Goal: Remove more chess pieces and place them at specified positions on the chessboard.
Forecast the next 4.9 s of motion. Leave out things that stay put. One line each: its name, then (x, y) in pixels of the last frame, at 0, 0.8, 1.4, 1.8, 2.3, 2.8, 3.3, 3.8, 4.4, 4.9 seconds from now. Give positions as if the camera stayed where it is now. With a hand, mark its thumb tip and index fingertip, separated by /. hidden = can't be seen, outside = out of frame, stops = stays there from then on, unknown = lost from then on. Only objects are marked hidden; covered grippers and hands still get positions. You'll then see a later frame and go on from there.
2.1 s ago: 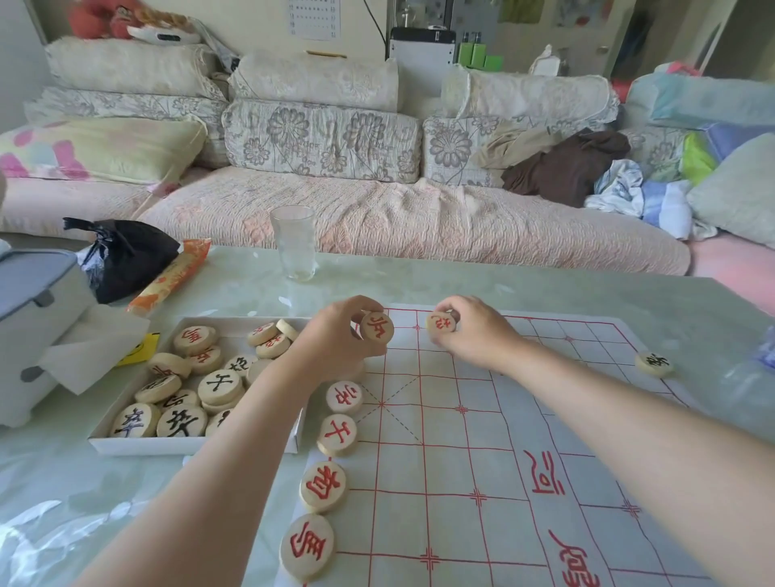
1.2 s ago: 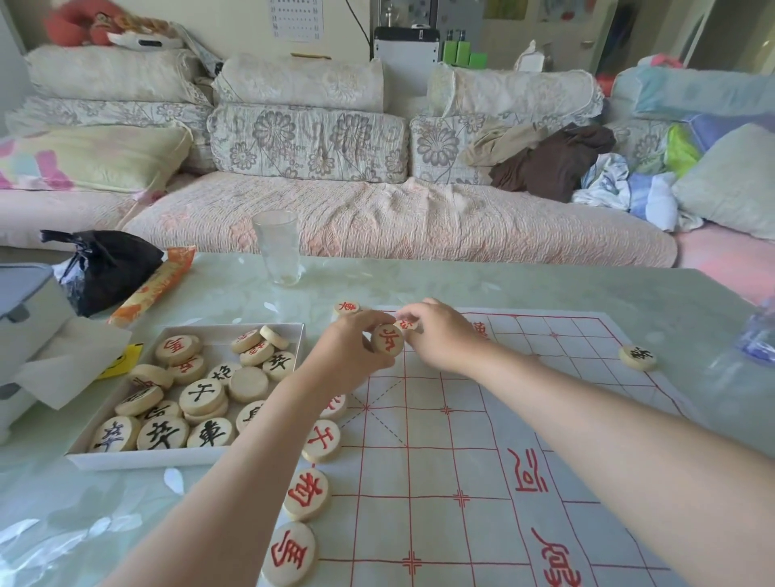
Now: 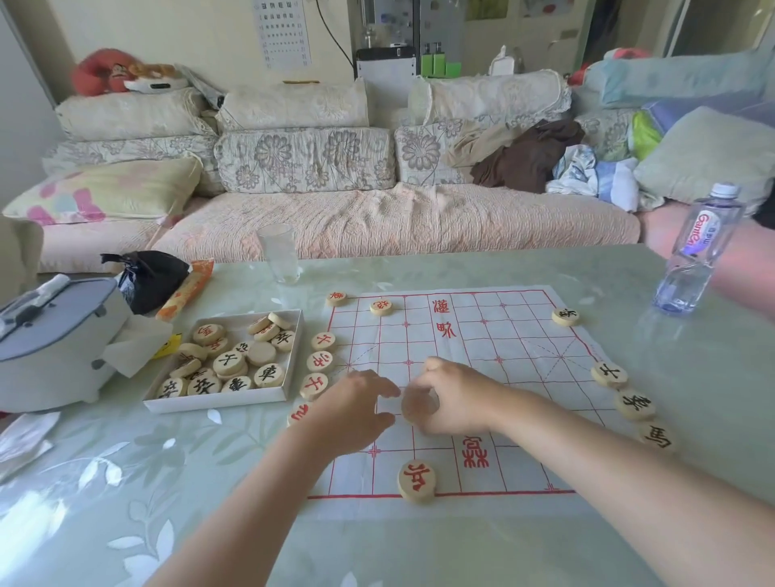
red horse chess piece: (208, 333) (208, 333) (208, 333) (209, 339) (205, 333) (212, 331) (293, 298) (337, 303) (324, 309) (328, 310)
red soldier chess piece: (194, 351) (194, 351) (186, 352) (181, 352) (175, 353) (169, 359) (221, 337) (277, 329) (302, 319) (373, 331)
left hand: (393, 411)/(400, 387) (276, 362)/(283, 348) (157, 372)/(166, 349) (162, 367)/(159, 338) (177, 356)/(166, 337) (168, 358)/(164, 344) (228, 339)/(225, 324) (288, 335)/(281, 312) (313, 329)/(306, 303) (381, 341)/(374, 319)
right hand: (413, 413)/(408, 410) (322, 372)/(308, 366) (189, 353)/(190, 335) (193, 334)/(195, 340) (192, 326)/(193, 318) (190, 338)/(214, 323) (276, 311)/(286, 287) (329, 315)/(346, 310) (330, 297)/(332, 303) (377, 328)/(376, 324)

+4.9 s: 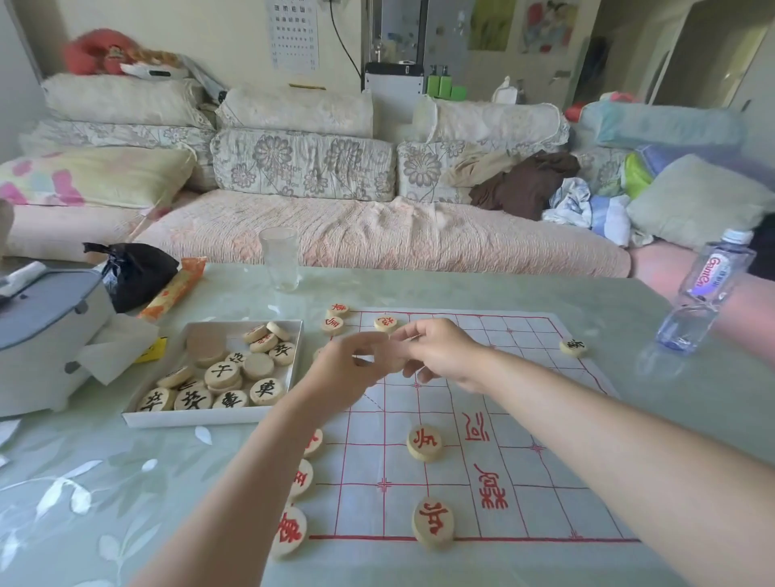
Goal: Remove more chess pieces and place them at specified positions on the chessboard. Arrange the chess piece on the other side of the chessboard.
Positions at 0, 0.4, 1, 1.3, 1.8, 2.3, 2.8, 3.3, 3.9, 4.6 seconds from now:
red soldier chess piece: (390, 352) (410, 372) (419, 382) stops
red soldier chess piece: (256, 334) (256, 334) (256, 334) (256, 334) (251, 333) (247, 332) (223, 323) (195, 339) (207, 337) (223, 333)
left hand: (400, 363)/(393, 340) (416, 382)/(406, 362) (409, 402)/(404, 374) (395, 383)/(394, 360) (260, 355)/(269, 339) (223, 360)/(221, 344) (207, 335)/(204, 311) (189, 340)/(196, 319) (221, 345)/(219, 331) (239, 341)/(223, 316)
right hand: (393, 349)/(391, 344) (410, 396)/(404, 362) (414, 383)/(420, 381) (410, 379)/(411, 354) (283, 342)/(273, 339) (233, 335)/(254, 326) (215, 332)/(230, 315) (266, 324)/(249, 317) (257, 336)/(245, 319) (254, 339)/(257, 312)

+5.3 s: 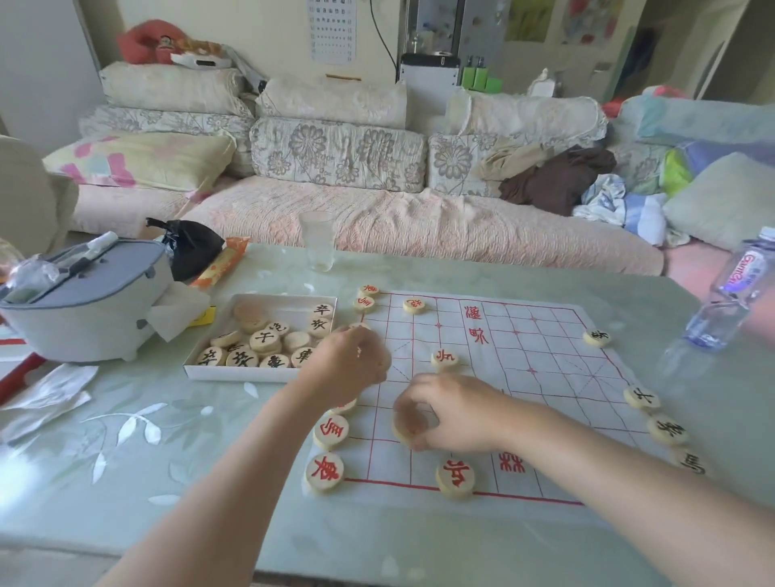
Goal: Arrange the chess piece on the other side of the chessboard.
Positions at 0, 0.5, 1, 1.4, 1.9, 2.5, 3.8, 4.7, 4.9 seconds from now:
red soldier chess piece: (369, 347) (398, 354) (440, 351) (457, 316) (443, 323) stops
red cannon chess piece: (411, 424) (411, 440) stops
red elephant chess piece: (246, 311) (246, 311) (246, 311) (246, 311) (246, 311) (246, 311) (246, 311) (243, 306) (278, 281)
red soldier chess piece: (253, 323) (253, 323) (253, 323) (253, 323) (253, 323) (253, 323) (221, 315) (210, 310) (229, 298)
left hand: (385, 370)/(378, 338) (409, 383)/(407, 346) (436, 352)/(435, 338) (426, 330)/(431, 318) (421, 349)/(417, 332) (336, 317)/(339, 302) (202, 309)/(195, 289) (220, 305)/(201, 293) (239, 294)/(221, 282)
right hand: (407, 443)/(392, 402) (417, 376)/(416, 367) (433, 361)/(437, 342) (450, 325)/(456, 318) (438, 330)/(440, 313) (359, 322)/(350, 312) (209, 325)/(214, 298) (231, 311)/(251, 295) (266, 284)/(280, 274)

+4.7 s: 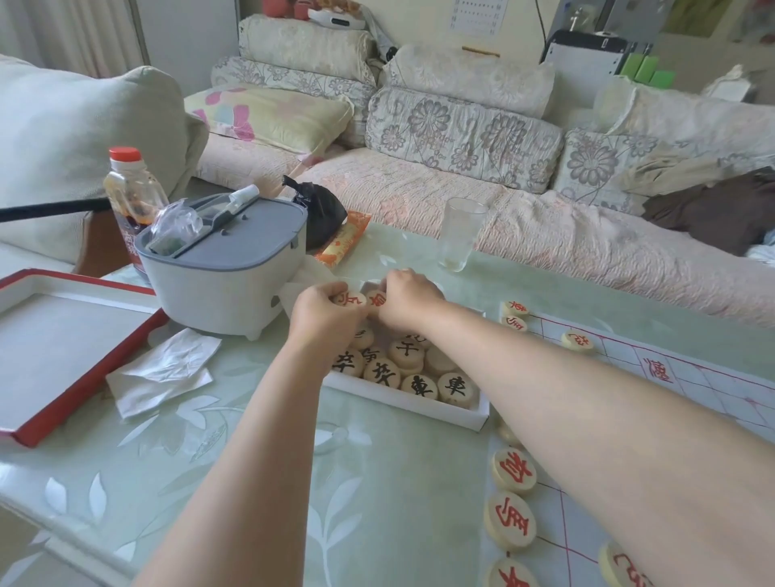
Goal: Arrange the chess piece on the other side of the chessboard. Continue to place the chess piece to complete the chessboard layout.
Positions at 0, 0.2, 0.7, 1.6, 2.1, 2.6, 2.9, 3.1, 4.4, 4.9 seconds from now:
red elephant chess piece: (377, 299) (429, 280) (540, 328) (515, 342) stops
red soldier chess piece: (350, 300) (376, 291) (477, 311) (509, 323) (622, 324) (629, 336) (613, 336) stops
black cannon chess piece: (417, 339) (417, 339) (417, 339) (417, 339) (417, 339) (417, 339) (417, 339) (417, 339) (419, 332) (470, 325)
black advisor chess piece: (407, 350) (407, 350) (407, 350) (407, 350) (407, 350) (407, 350) (407, 350) (407, 350) (407, 344) (443, 327)
left hand: (369, 301)/(344, 277) (396, 292)/(370, 270) (489, 315)/(481, 282) (527, 332)/(513, 299) (603, 356)/(598, 321) (595, 345)/(597, 336) (592, 354)/(588, 339) (601, 358)/(589, 338) (417, 353)/(410, 331) (459, 328)/(447, 309)
right hand: (366, 305)/(387, 288) (420, 282)/(432, 271) (526, 339)/(539, 334) (536, 315)/(532, 332) (617, 333)/(616, 330) (624, 348)/(634, 348) (607, 343)/(613, 339) (606, 342)/(611, 317) (420, 356)/(392, 332) (468, 332)/(460, 306)

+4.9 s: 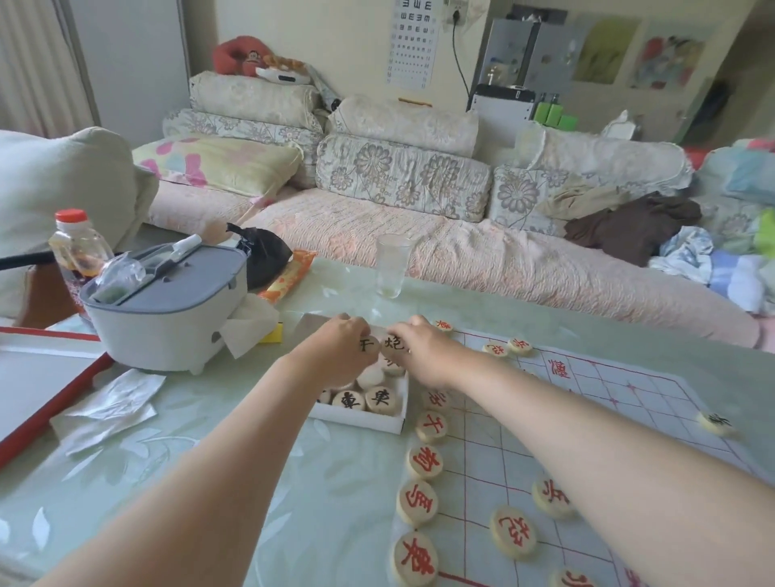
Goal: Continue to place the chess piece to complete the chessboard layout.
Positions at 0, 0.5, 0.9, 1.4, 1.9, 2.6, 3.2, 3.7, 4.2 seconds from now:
black cannon chess piece: (395, 343) (631, 410) (735, 498) (764, 574) outside stops
black advisor chess piece: (367, 346) (583, 401) (676, 515) (673, 521) (700, 519) (773, 445) (755, 444) (749, 446) (742, 449)
left hand: (378, 346)/(370, 331) (603, 410)/(586, 391) (707, 539)/(692, 501) (710, 550)/(690, 499) (726, 558)/(722, 510) outside (727, 451)/(719, 426) (716, 440)/(703, 417) (492, 386)/(490, 378)
right hand: (389, 349)/(385, 327) (627, 415)/(617, 406) (742, 513)/(726, 490) outside/(755, 556) outside/(752, 508) outside (758, 451)/(762, 447) (754, 431)/(754, 425) (531, 405)/(531, 401)

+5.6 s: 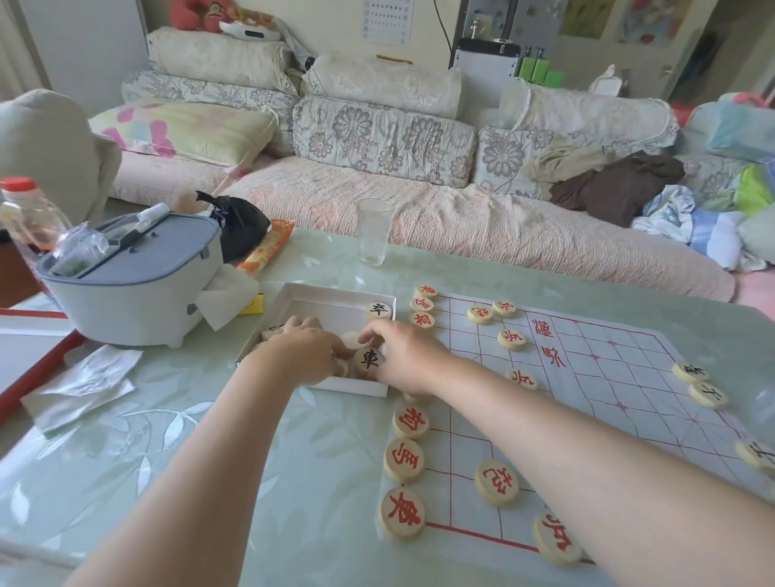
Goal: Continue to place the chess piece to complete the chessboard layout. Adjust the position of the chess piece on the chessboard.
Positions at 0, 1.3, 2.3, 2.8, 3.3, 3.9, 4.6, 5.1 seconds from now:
black chariot chess piece: (371, 359) (711, 438) outside outside outside hidden hidden hidden
black chariot chess piece: (341, 362) (677, 432) outside outside (744, 354) (667, 330) stops
left hand: (343, 362)/(353, 352) (677, 442)/(688, 416) outside outside (695, 351)/(688, 344) (647, 351)/(645, 334) (584, 320)/(579, 326) (380, 329)/(386, 326)
right hand: (379, 366)/(359, 338) (719, 457)/(703, 411) outside outside (731, 364)/(730, 345) (655, 331)/(658, 325) (598, 315)/(595, 311) (408, 332)/(398, 324)

